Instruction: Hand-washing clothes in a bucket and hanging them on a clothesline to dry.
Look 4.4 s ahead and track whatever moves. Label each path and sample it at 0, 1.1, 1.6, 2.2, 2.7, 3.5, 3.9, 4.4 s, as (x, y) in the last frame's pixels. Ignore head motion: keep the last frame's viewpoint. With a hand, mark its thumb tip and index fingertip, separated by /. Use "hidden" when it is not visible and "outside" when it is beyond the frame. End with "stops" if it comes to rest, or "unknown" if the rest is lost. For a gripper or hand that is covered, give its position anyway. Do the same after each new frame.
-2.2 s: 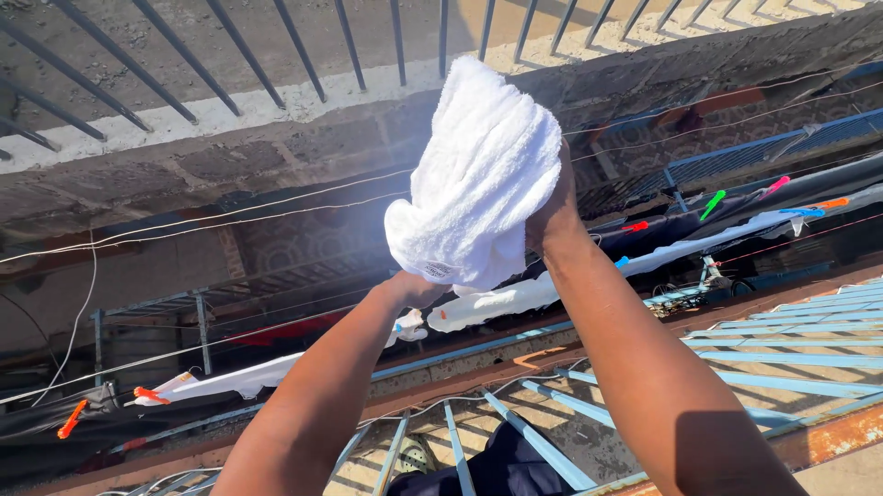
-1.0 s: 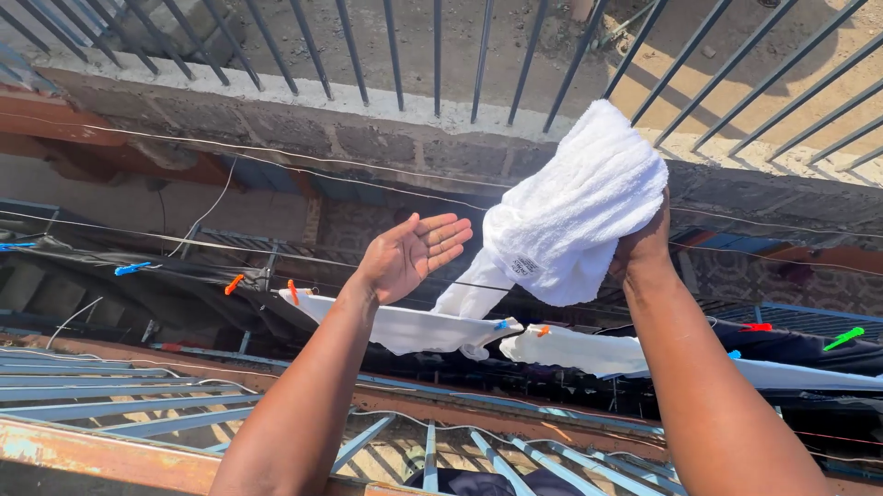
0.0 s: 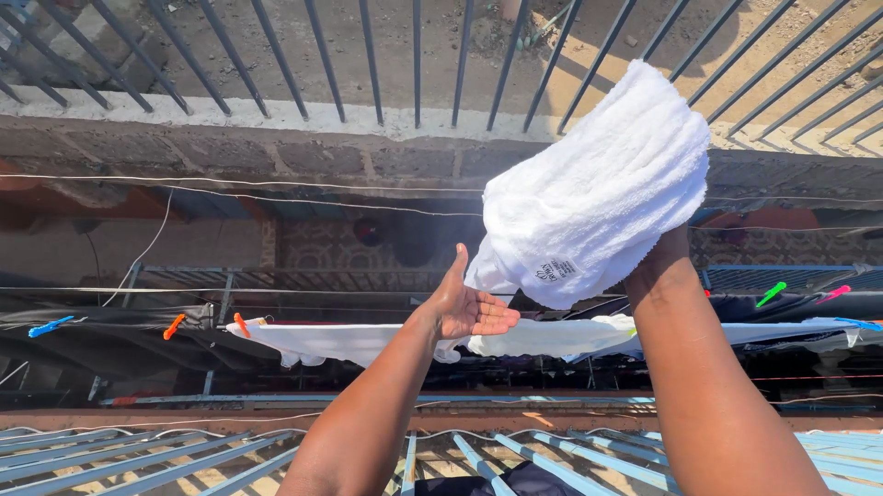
white towel: (593, 193) (668, 281) (533, 269) (516, 279) (505, 282) (506, 265) (493, 278) (474, 292)
bunch of orange clothespins: hidden hidden (587, 261) hidden hidden hidden (559, 251) (487, 284)
left hand: (457, 242)/(503, 303) (482, 248)/(487, 237) (489, 245)/(489, 236) (483, 253)/(486, 250) (482, 253)/(485, 250) (484, 260)/(486, 254) (486, 280)/(485, 275) (460, 244)/(470, 256)
right hand: (664, 165)/(625, 153) (639, 252)/(625, 223) (570, 282)/(555, 258) (570, 291)/(541, 263) (541, 343)/(566, 332) (559, 283)/(561, 267) (544, 247)/(534, 245) (481, 298)/(494, 294)

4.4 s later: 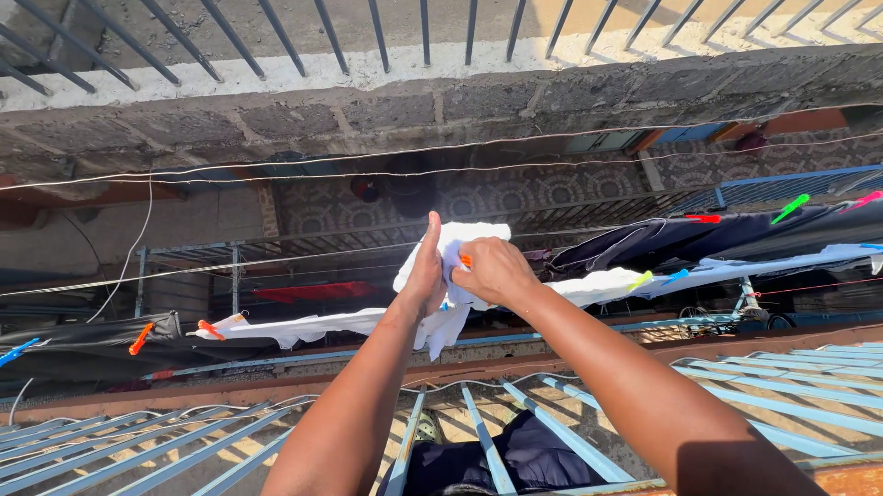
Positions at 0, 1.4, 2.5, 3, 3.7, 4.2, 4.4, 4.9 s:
white towel: (453, 269) (478, 253) (473, 252) (437, 258) (410, 281) (374, 291) (371, 299) (339, 300)
bunch of orange clothespins: (465, 259) (525, 231) (634, 172) (669, 196) (636, 226) (551, 276) (514, 281) (364, 326)
left hand: (429, 220)/(448, 227) (486, 234)/(503, 240) (408, 242)/(412, 230) (225, 248)/(216, 237) (227, 260)/(217, 251) (235, 262)/(230, 261) (233, 263)/(233, 266) (207, 277)/(217, 268)
right hand: (460, 276)/(474, 269) (500, 235)/(499, 240) (604, 171)/(605, 190) (663, 168)/(656, 180) (620, 242)/(617, 235) (516, 261)/(509, 262) (475, 291)/(469, 289) (336, 358)/(342, 333)

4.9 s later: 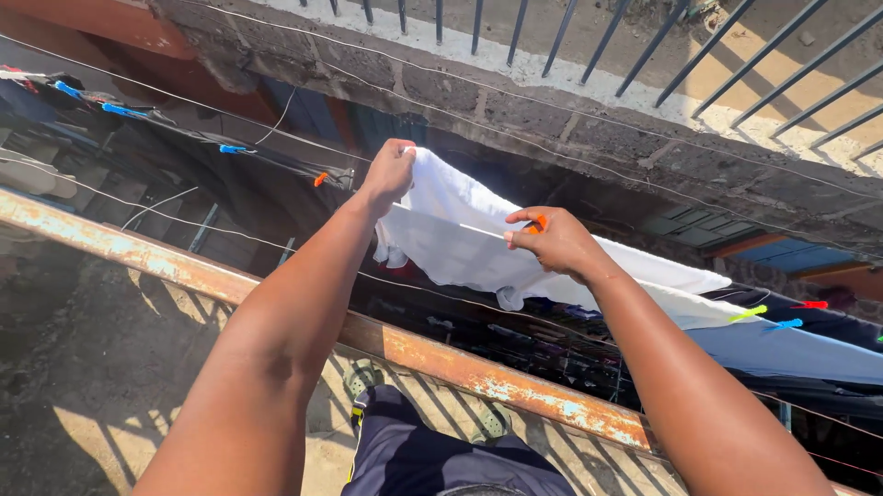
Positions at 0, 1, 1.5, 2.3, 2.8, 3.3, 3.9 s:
white towel: (490, 214) (538, 241) (528, 244) (514, 230) (519, 239) stops
bunch of orange clothespins: (535, 225) (449, 162) (420, 170) (418, 165) (417, 168) (403, 166) (415, 160)
left hand: (409, 147)/(411, 146) (414, 174)/(418, 186) (426, 142)/(428, 153) (361, 100)/(350, 124) (343, 106)/(337, 128) (336, 114)/(328, 132) (333, 139)/(326, 142)
right hand: (505, 238)/(506, 227) (429, 152)/(441, 152) (394, 163)/(412, 159) (403, 168)/(412, 157) (401, 174)/(415, 169) (390, 165)/(398, 169) (400, 155)/(408, 160)

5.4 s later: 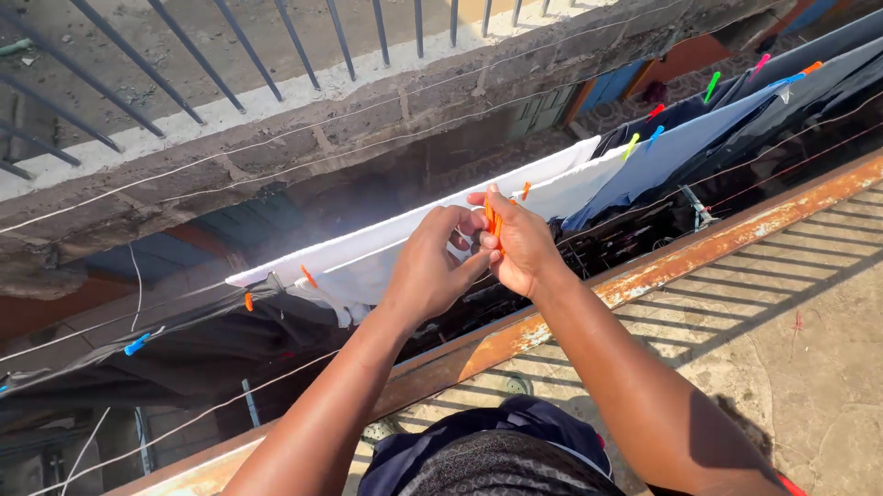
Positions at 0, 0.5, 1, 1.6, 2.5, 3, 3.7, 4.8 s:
white towel: (414, 225) (414, 225) (414, 225) (414, 225) (441, 222) (441, 222) (479, 183) (492, 176)
bunch of orange clothespins: (493, 222) (575, 203) (694, 138) (656, 94) (612, 131) (604, 128) (582, 91) (609, 96)
left hand: (491, 256)/(478, 224) (568, 226)/(549, 206) (584, 183)/(573, 181) (642, 128)/(624, 134) (594, 144)/(573, 151) (570, 148)/(562, 152) (632, 101)/(626, 104) (610, 117)/(614, 106)
right hand: (495, 190)/(474, 202) (558, 192)/(535, 206) (668, 134)/(650, 133) (656, 110)/(649, 104) (623, 136)/(620, 138) (615, 138)/(602, 143) (580, 112)/(586, 115) (596, 114)/(610, 115)

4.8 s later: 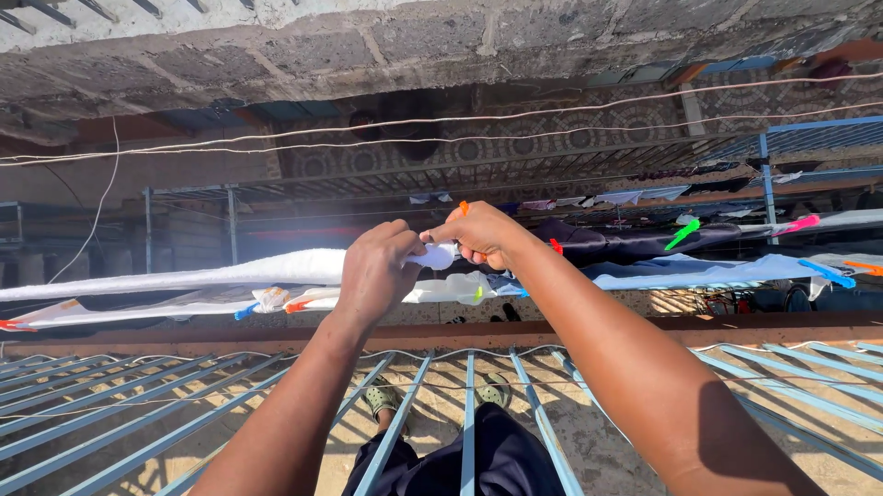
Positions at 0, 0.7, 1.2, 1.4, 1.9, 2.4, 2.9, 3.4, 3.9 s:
white towel: (248, 273) (232, 274) (229, 277) stops
orange clothespin: hidden hidden hidden hidden hidden (473, 251) (459, 259) (454, 248) (456, 247)
bunch of orange clothespins: (464, 208) (483, 206) (515, 185) (513, 195) (487, 255) (490, 237) (467, 238) hidden hidden
left hand: (412, 262)/(417, 251) (350, 264)/(350, 253) (382, 269)/(387, 250) (446, 259)/(445, 238) (477, 248)/(479, 240) (454, 268)/(458, 248) (455, 262)/(454, 256) stops
right hand: (423, 234)/(452, 239) (443, 225)/(468, 219) (489, 204)/(511, 208) (486, 195)/(505, 220) (476, 213)/(470, 239) (484, 245)/(480, 245) (469, 250)/(478, 255) (466, 264)/(470, 260) (465, 267)/(472, 259)

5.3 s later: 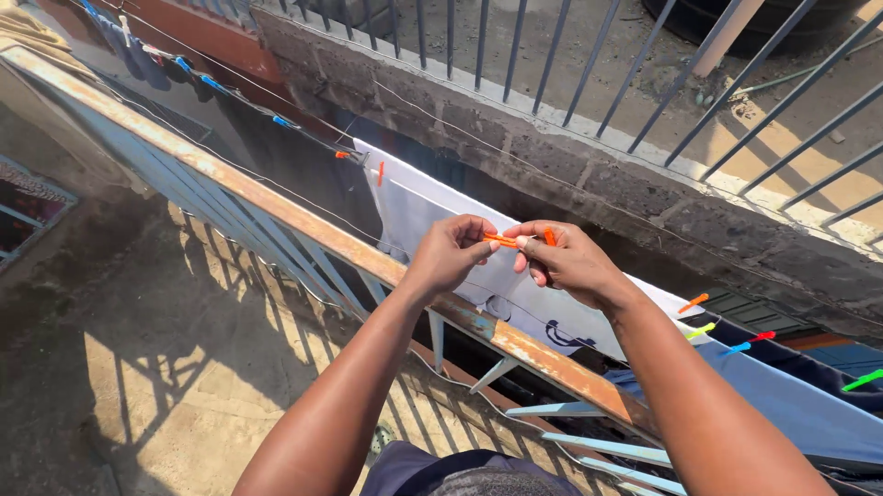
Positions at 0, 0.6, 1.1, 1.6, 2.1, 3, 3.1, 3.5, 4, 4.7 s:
white towel: (462, 207) (462, 207) (462, 207) (462, 207) (466, 180) (468, 157) (469, 158) (466, 170) (469, 190) (466, 178)
bunch of orange clothespins: (524, 240) (400, 168) (388, 133) (383, 123) (394, 137) (402, 118) (404, 119) (387, 117) (390, 133) (393, 131)
left hand: (498, 245)/(495, 238) (298, 164)/(302, 158) (311, 116)/(312, 112) (337, 128)/(342, 123) (365, 145)/(372, 145) (376, 120)/(381, 122) (377, 122)/(382, 123) (370, 136)/(375, 137) (369, 155)/(368, 157) (373, 140)/(376, 142)
right hand: (516, 240)/(500, 241) (399, 165)/(396, 165) (386, 130)/(386, 135) (381, 120)/(385, 124) (391, 131)/(400, 137) (399, 115)/(401, 121) (403, 116)/(404, 122) (385, 113)/(390, 120) (386, 128)/(392, 135) (389, 126)/(394, 133)

